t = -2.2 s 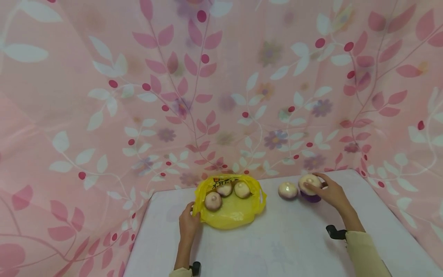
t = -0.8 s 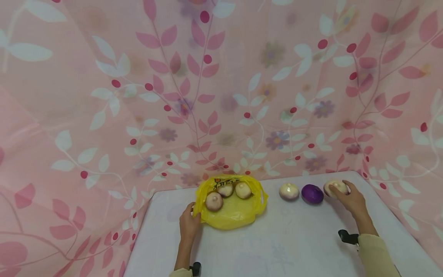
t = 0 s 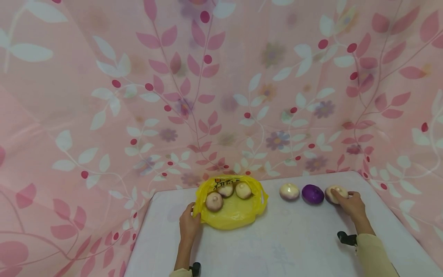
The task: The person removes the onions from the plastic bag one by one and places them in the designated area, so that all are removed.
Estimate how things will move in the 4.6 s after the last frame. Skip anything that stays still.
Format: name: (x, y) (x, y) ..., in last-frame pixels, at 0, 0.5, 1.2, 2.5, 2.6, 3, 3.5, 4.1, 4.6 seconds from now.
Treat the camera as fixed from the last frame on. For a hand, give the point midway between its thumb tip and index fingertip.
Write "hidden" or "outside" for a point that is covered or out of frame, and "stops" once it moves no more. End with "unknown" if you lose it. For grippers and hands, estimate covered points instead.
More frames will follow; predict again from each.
right hand: (344, 193) (346, 192) (345, 185) (308, 185) (306, 185) (297, 185) (286, 186) (276, 185) (266, 186)

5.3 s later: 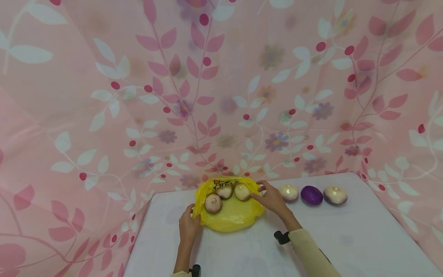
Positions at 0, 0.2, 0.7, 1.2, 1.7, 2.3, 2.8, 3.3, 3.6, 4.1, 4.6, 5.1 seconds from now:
right hand: (253, 190) (249, 191) (242, 195) (242, 193) (241, 191) (237, 192) (234, 194) (235, 198) (234, 200) (235, 200) (239, 198) (244, 196)

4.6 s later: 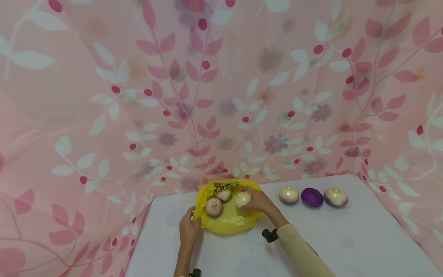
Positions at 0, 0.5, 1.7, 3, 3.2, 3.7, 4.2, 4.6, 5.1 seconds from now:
cream-white onion: (243, 199) (248, 198) (264, 199) (285, 202) (288, 203) (292, 208) (294, 211) stops
right hand: (239, 201) (244, 198) (261, 199) (283, 203) (286, 204) (291, 208) (293, 211) stops

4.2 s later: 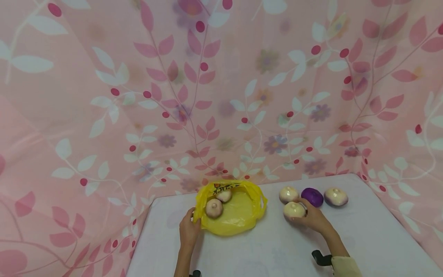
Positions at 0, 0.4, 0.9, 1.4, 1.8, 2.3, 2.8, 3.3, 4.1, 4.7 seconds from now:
right hand: (293, 211) (294, 213) (296, 213) (299, 211) (297, 207) (285, 203) (270, 200) (256, 201) (238, 203) (226, 202)

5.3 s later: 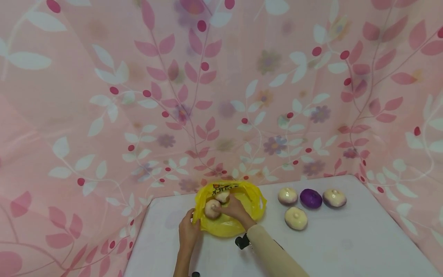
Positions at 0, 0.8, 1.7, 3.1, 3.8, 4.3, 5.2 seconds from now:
pinkish onion: (213, 209) (213, 209) (213, 209) (220, 207) (225, 202) (234, 199) (251, 198)
right hand: (219, 203) (216, 206) (214, 207) (220, 206) (226, 201) (236, 198) (253, 196)

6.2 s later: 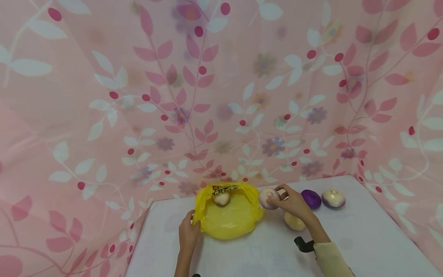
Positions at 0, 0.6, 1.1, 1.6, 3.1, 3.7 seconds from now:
pinkish onion: (269, 199) (282, 199) (295, 201) (306, 204) (317, 218) (318, 218)
right hand: (271, 197) (286, 198) (299, 199) (311, 202) (322, 216) (325, 214)

